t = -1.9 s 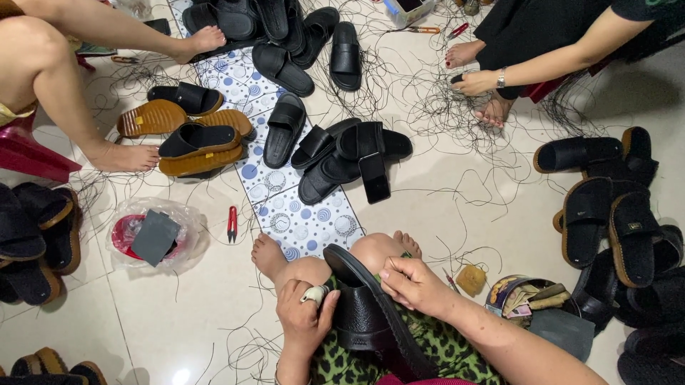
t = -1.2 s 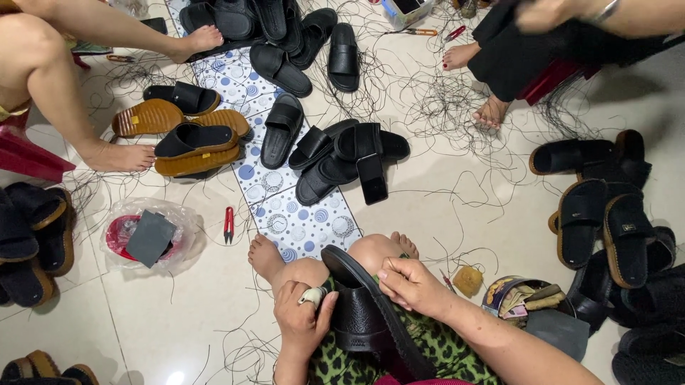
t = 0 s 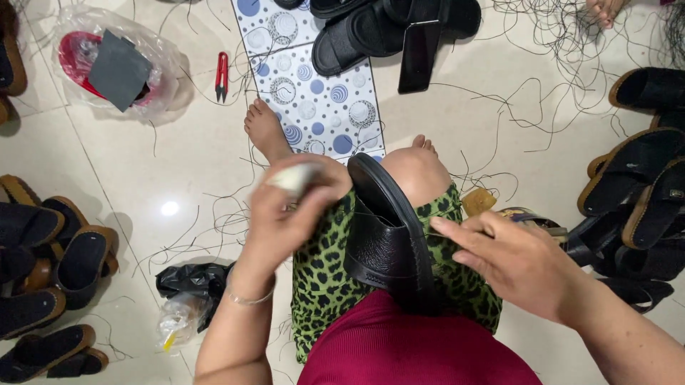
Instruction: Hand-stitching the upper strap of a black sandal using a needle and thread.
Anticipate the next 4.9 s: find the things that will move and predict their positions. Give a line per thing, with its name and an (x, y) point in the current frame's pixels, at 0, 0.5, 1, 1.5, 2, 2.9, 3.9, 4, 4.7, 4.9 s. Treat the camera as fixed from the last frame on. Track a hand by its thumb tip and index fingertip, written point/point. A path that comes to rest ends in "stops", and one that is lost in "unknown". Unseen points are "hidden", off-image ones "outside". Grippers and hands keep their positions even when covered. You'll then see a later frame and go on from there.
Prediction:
black slide sandal: (390, 232) (393, 241) (389, 242) (394, 242) (396, 229) (394, 232) (393, 241) (398, 234) (399, 220) (399, 221)
stitching awl needle: (482, 231) (461, 235) (457, 241) (444, 238) (432, 235) (417, 228) hidden hidden (427, 223) (418, 219)
black stitching thread: hidden hidden hidden hidden (399, 218) (378, 216) hidden hidden hidden hidden
left hand: (332, 191)/(326, 165) (395, 219)/(378, 205) (394, 216)/(378, 202) (401, 215)/(400, 180) (371, 248)/(370, 237) (335, 209)/(326, 193) (359, 252)/(364, 238) (376, 254)/(384, 233) (391, 217)/(388, 190) (391, 224)/(395, 206)
right hand: (458, 255)/(437, 220) (464, 258)/(425, 236) (457, 265)/(427, 231) (427, 248)/(432, 233) (437, 250)/(441, 223) (428, 250)/(432, 229) (418, 241)/(416, 225) (423, 229)/(425, 214) (424, 226)/(424, 211) (427, 232)/(425, 218)

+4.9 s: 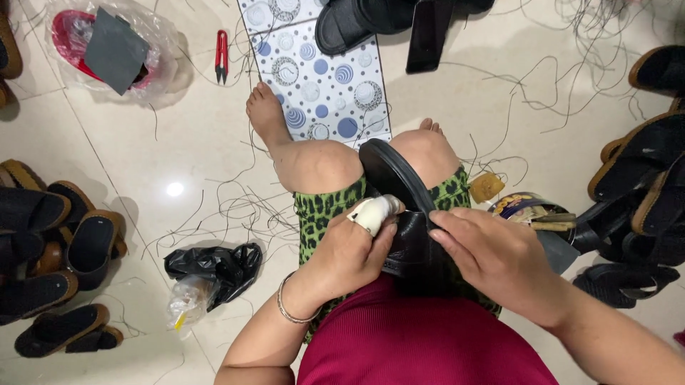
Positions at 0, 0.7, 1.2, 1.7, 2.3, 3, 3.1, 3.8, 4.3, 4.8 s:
black slide sandal: (407, 219) (401, 235) (396, 257) (390, 253) (399, 229) (387, 228) (388, 228) (379, 238) stops
stitching awl needle: (426, 217) (512, 198) (492, 199) (485, 206) (437, 230) (473, 226) (475, 237) (485, 251) (496, 265) (523, 177)
black stitching thread: hidden (378, 207) hidden hidden hidden (433, 230) (434, 235) (427, 246) (419, 258) (299, 183)
left hand: (398, 223)/(403, 204) (355, 209)/(343, 191) (412, 241)/(386, 202) (407, 238)/(379, 226) (403, 227)/(382, 202) (355, 232)/(320, 258) (353, 231)/(321, 257) (324, 287)/(335, 287) (210, 61)/(253, 49) (247, 168)/(242, 169)
right hand: (434, 231)/(433, 216) (496, 210)/(487, 223) (464, 211)/(460, 195) (458, 208)/(458, 220) (454, 224)/(442, 204) (447, 230)/(450, 216) (451, 232)/(445, 235) (626, 130)/(636, 120) (466, 276)/(447, 266) (516, 184)/(509, 138)

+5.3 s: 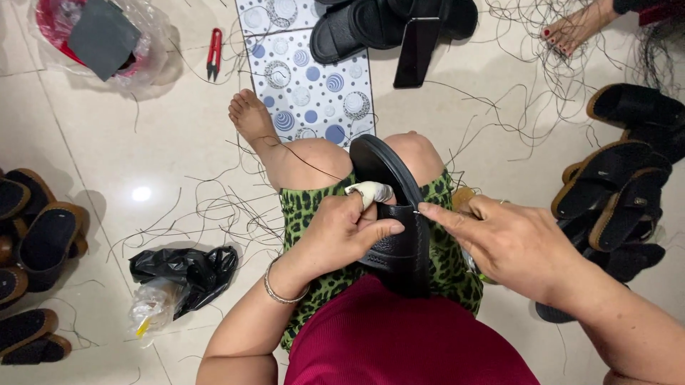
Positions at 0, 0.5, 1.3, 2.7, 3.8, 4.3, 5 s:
stitching awl needle: (430, 213) (407, 201) (434, 219) hidden hidden hidden (463, 221)
black stitching thread: (305, 163) (307, 161) (305, 161) (322, 184) (449, 170) (282, 193) hidden
left hand: (397, 227)/(391, 203) (403, 218)/(379, 214) (394, 204)/(390, 192) (254, 164)/(249, 142) (367, 185)/(333, 191) (215, 178)/(197, 178) (395, 198)/(400, 181)
right hand: (464, 233)/(427, 206) (430, 217)/(435, 206) (428, 220)/(428, 208) outside/(681, 138) (488, 176)/(484, 220) (504, 203)/(488, 166) (489, 249)/(429, 211)

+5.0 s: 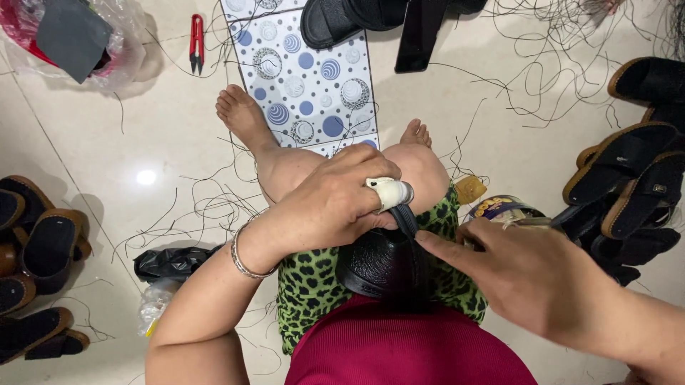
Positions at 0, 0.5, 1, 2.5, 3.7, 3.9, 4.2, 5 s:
black slide sandal: (385, 244) (379, 239) (388, 230) (402, 228) (400, 223) (399, 225) (391, 226) (393, 229)
stitching awl needle: (462, 242) (394, 224) (411, 226) (463, 225) (455, 224) (452, 225) (402, 224) (415, 225)
left hand: (389, 221)/(393, 206) (390, 210)/(389, 192) (363, 267)/(355, 254) (410, 276)/(403, 240) (413, 264)/(396, 229) (413, 264)/(395, 247) (406, 264)/(391, 247) (369, 249)/(362, 248)
right hand: (490, 270)/(426, 232) (413, 233)/(427, 236) (426, 231)/(429, 225) (487, 248)/(439, 222) (471, 243)/(435, 212) (467, 239)/(436, 213) (427, 228)/(429, 226) (430, 230)/(435, 220)

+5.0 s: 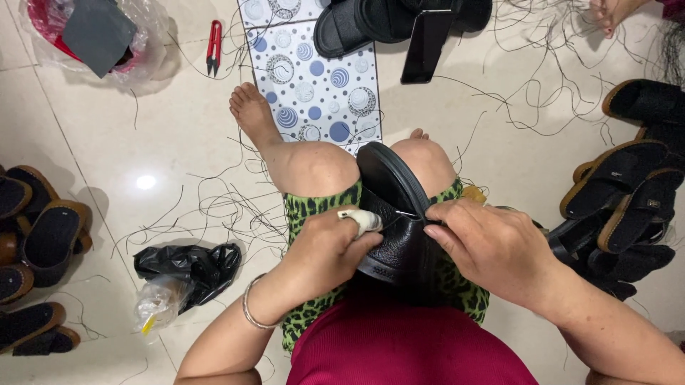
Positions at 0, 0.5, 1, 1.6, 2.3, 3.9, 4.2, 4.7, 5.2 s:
stitching awl needle: (420, 218) (420, 217) (423, 215) (421, 215) (515, 239) hidden (456, 252) (480, 227) (512, 195)
black stitching thread: (390, 216) (393, 213) (400, 210) (408, 219) (416, 228) (385, 260) (348, 156) (339, 176) (303, 200)
left hand: (373, 240)/(367, 239) (377, 229)/(385, 220) (382, 228)/(388, 223) (407, 246)/(402, 223) (369, 207)/(364, 182) (356, 296)/(362, 300) (303, 103)/(304, 81) (260, 97)/(276, 100) (158, 211)/(179, 220)
right hand: (434, 224)/(439, 214) (435, 223)/(438, 213) (437, 220)/(434, 212) (439, 220)/(435, 214) (484, 246)/(488, 256) (663, 146)/outside (464, 263)/(461, 259) (490, 188)/(476, 224) (476, 184)/(471, 167)

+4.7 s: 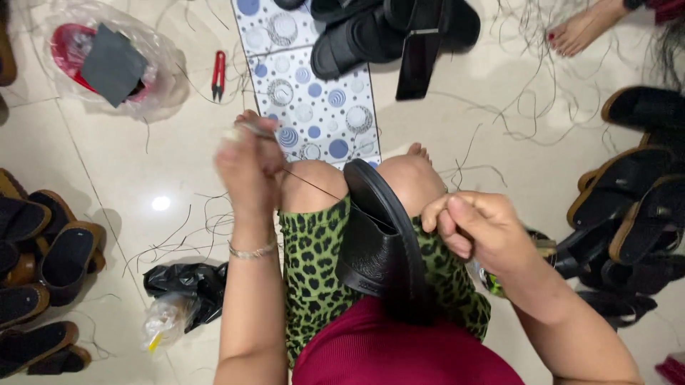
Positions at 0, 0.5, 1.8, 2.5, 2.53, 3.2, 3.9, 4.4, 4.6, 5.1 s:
black slide sandal: (382, 241) (382, 241) (382, 241) (382, 257) (382, 257) (381, 251) (389, 255) (392, 264) (391, 256) (387, 252)
stitching awl needle: (452, 232) (474, 198) (449, 243) (439, 261) (439, 260) (426, 254) (414, 248) (407, 261) (412, 256) hidden
black stitching thread: (316, 187) (291, 216) (288, 209) hidden hidden hidden (397, 278) hidden hidden hidden
left hand: (243, 119)/(258, 121) (153, 228)/(171, 235) (260, 232)/(242, 230) (383, 249)/(395, 216) (384, 249)/(394, 217) (391, 251)/(376, 225) (379, 284)/(383, 270) (374, 268)/(385, 242) (380, 263)/(381, 232) (385, 291)/(421, 257)
right hand: (457, 193)/(449, 230) (439, 188)/(434, 173) (410, 236)/(417, 213) (465, 277)/(416, 257) (467, 277)/(418, 257) (419, 258)/(419, 248) (422, 256)/(422, 241) (418, 273)/(415, 258) (417, 265)/(414, 248) (420, 264)/(417, 251)

